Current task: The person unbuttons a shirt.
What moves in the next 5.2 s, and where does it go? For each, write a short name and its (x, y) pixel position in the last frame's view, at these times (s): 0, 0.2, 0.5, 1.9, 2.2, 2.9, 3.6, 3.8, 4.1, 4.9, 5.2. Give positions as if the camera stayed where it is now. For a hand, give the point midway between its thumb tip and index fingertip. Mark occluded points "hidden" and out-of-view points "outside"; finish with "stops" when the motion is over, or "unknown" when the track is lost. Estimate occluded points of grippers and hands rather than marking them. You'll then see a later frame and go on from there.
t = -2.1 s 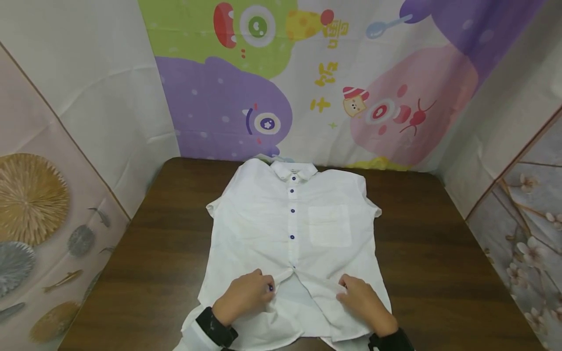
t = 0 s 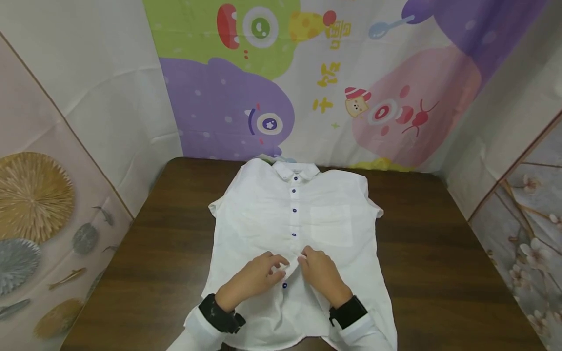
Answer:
left hand: (283, 266) (289, 248) (298, 228) (298, 225) (296, 227) (297, 228) (298, 231) (298, 232) (294, 234) (279, 249) (273, 259)
right hand: (297, 255) (299, 244) (302, 227) (303, 222) (304, 222) (302, 224) (304, 230) (305, 231) (310, 231) (321, 247) (326, 261)

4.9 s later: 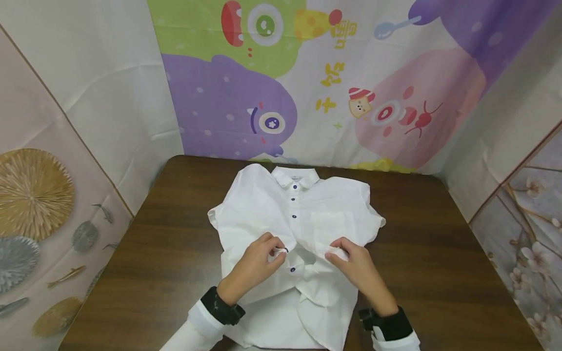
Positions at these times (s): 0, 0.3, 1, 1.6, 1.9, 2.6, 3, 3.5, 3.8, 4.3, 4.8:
left hand: (281, 249) (275, 259) (273, 279) (275, 294) (274, 298) (282, 285) (289, 274) (295, 261) (293, 267) (300, 228) (299, 232)
right hand: (324, 248) (328, 262) (329, 259) (296, 251) (298, 250) (300, 231) (305, 216) (304, 220) (307, 222) (306, 227) (305, 229)

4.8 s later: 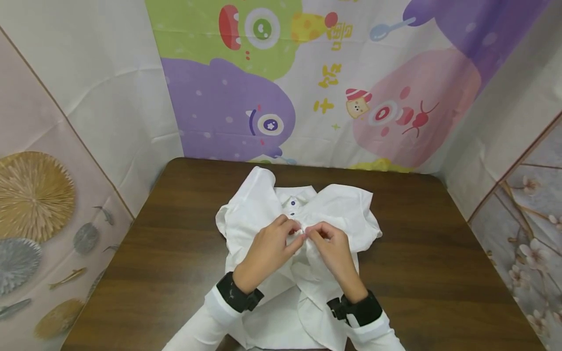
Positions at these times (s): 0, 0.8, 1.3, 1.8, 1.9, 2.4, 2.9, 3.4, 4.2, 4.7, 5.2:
white button-up shirt: (300, 256) (300, 257) (300, 257) (300, 257) (300, 257) (296, 259) (294, 260) (291, 259) stops
left hand: (298, 231) (298, 233) (295, 236) (288, 241) (287, 243) (281, 261) (279, 276) (279, 280) (282, 277) stops
right hand: (304, 228) (304, 228) (307, 231) (317, 236) (320, 239) (320, 272) (315, 279) (291, 256) (286, 256) (289, 256) (291, 254)

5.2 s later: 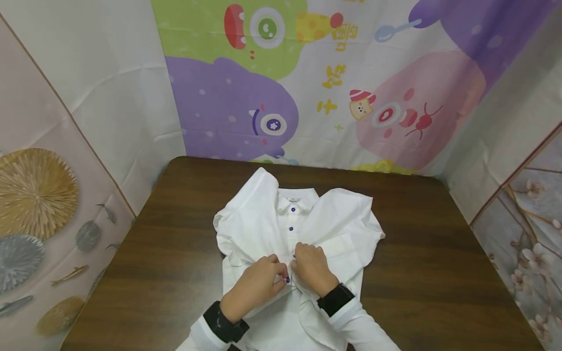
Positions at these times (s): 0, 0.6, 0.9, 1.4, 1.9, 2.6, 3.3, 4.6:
white button-up shirt: (289, 258) (295, 261) (297, 261) stops
left hand: (282, 277) (288, 253) (292, 230) (298, 229) stops
right hand: (293, 255) (298, 242) (300, 233) stops

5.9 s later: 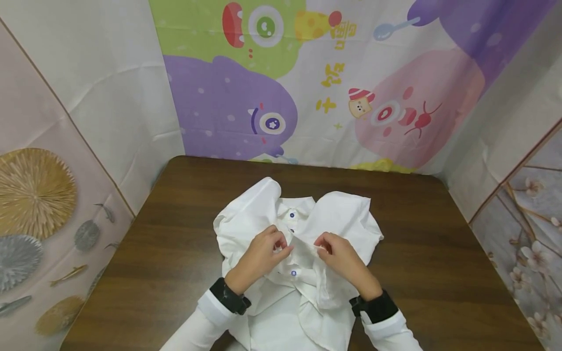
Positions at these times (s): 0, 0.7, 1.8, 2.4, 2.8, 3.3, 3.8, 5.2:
left hand: (284, 246) (277, 263) (275, 273) (276, 272) (283, 258) (290, 225) (299, 218) (298, 222)
right hand: (313, 245) (314, 269) (286, 245) (296, 240) (298, 239) (302, 219) stops

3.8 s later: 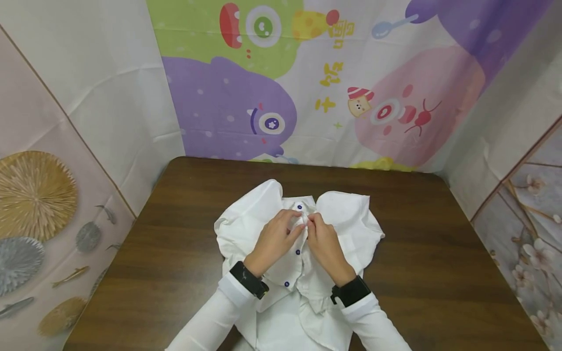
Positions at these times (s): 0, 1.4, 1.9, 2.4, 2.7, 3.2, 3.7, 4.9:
left hand: (298, 218) (297, 221) (293, 223) (288, 227) (285, 231) (284, 235) (285, 235) (295, 209)
right hand: (305, 218) (304, 218) (308, 220) (310, 235) (307, 243) (298, 228) (296, 222) (301, 213)

